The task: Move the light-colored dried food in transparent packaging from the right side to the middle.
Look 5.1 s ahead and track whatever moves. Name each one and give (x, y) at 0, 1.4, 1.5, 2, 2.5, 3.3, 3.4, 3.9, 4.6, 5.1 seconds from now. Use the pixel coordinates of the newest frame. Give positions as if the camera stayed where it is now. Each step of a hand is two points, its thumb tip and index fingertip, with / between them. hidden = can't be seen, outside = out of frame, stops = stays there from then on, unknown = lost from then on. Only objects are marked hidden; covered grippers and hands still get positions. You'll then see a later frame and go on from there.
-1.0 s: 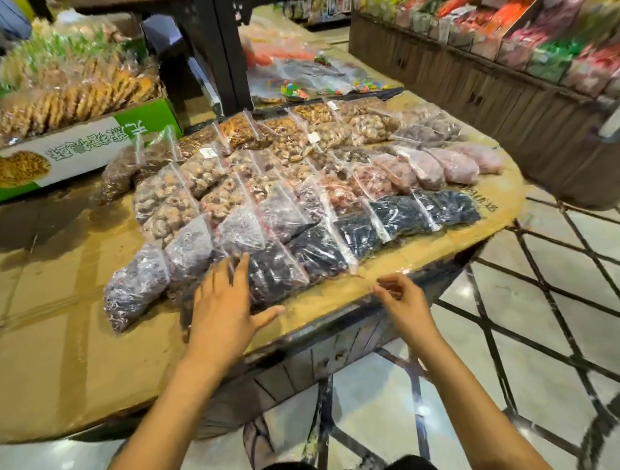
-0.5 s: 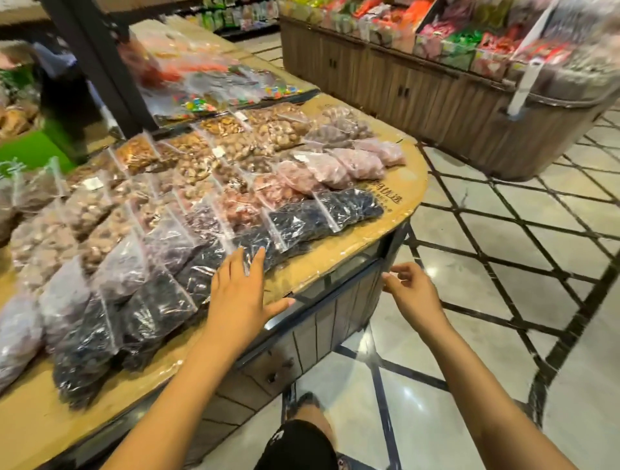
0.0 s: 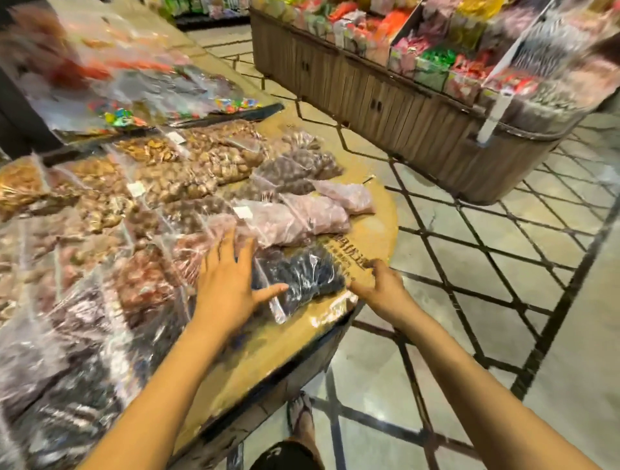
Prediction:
clear bag of pale pink dried food: (348, 197) (333, 192) (334, 187) (331, 191) (339, 197) stops
clear bag of pale pink dried food: (318, 213) (304, 202) (303, 203) (301, 203) (298, 206) (307, 207) stops
bag of pale pink dried food with white label: (273, 223) (273, 223) (273, 223) (273, 223) (272, 219) (266, 217) (261, 223) (265, 229) (267, 230) (273, 229)
clear bag of pinkish-brown dried food: (227, 229) (227, 229) (227, 229) (227, 229) (227, 229) (228, 238) (229, 239) (232, 237) (234, 241) (235, 242)
left hand: (287, 285)/(247, 238) (324, 211)/(287, 176) (323, 213)/(287, 180) (325, 206)/(286, 175) (297, 230)/(246, 199) (221, 231)/(195, 227) (217, 235)/(199, 231) (213, 224)/(187, 224) (217, 238)/(217, 255) (261, 266)/(211, 254)
right hand: (345, 280)/(364, 264) (347, 197)/(329, 182) (346, 196)/(330, 173) (355, 212)/(328, 172) (318, 207)/(286, 174) (274, 226)/(250, 188) (260, 246)/(236, 199) (262, 257)/(237, 206) (255, 249)/(240, 206) (286, 267)/(279, 227)

